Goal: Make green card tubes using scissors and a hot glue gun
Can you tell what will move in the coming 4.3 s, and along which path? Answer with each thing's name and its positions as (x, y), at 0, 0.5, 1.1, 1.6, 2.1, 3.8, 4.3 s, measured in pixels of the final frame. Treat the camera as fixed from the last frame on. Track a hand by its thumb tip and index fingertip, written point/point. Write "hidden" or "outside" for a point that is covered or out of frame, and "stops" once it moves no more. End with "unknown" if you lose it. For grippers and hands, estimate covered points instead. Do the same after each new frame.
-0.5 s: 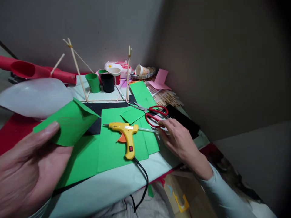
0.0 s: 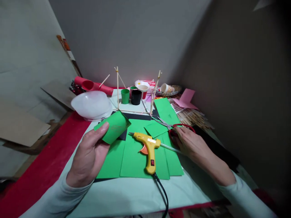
green card tube: (113, 127) (113, 124) (114, 126) (117, 131) (128, 134) (121, 135) (118, 134)
red-handled scissors: (172, 128) (169, 127) (164, 126) (159, 134) (154, 136) (153, 137) (154, 138)
left hand: (111, 120)/(117, 116) (112, 126)/(115, 114) (106, 121)/(113, 116) (116, 126)/(119, 120) (128, 139)/(131, 134) (129, 141)/(119, 132) (130, 140)/(122, 135)

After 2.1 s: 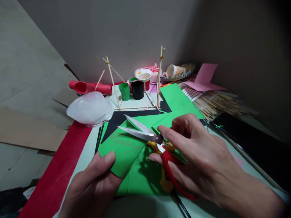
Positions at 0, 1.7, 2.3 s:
green card tube: (123, 148) (118, 145) (114, 144)
left hand: (123, 156)/(127, 148) (125, 159)/(119, 138) (129, 155)/(122, 142)
right hand: (161, 151)/(162, 144) (166, 149)/(167, 157) (160, 154)/(164, 148)

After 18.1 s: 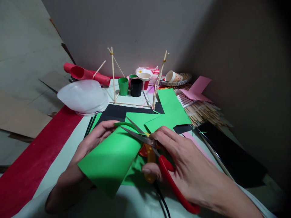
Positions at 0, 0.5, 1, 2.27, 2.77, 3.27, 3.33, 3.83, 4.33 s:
green card tube: hidden hidden hidden (107, 154) (100, 138) (95, 129) (94, 128) (96, 141) (111, 156)
red-handled scissors: (159, 154) (159, 154) (160, 154) (163, 158) (176, 122) (161, 129) (162, 129) (174, 139) (173, 141)
right hand: (140, 164)/(155, 157) (143, 160)/(156, 161) (145, 159)/(161, 163) (151, 157)/(162, 168) (162, 127)/(163, 121) (165, 136)/(160, 118) (165, 135)/(161, 120) (158, 142)/(154, 130) (148, 149)/(159, 141)

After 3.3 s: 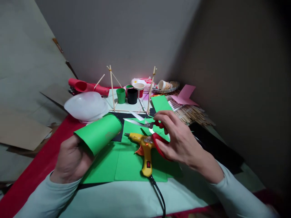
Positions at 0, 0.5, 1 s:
green card tube: (99, 133) (102, 142) (114, 152)
red-handled scissors: (154, 130) (161, 136) (160, 137)
left hand: (90, 127)/(101, 117) (84, 132)/(108, 122) (119, 142)/(122, 127)
right hand: (156, 134)/(153, 123) (149, 137)/(148, 130) (142, 144)/(151, 138)

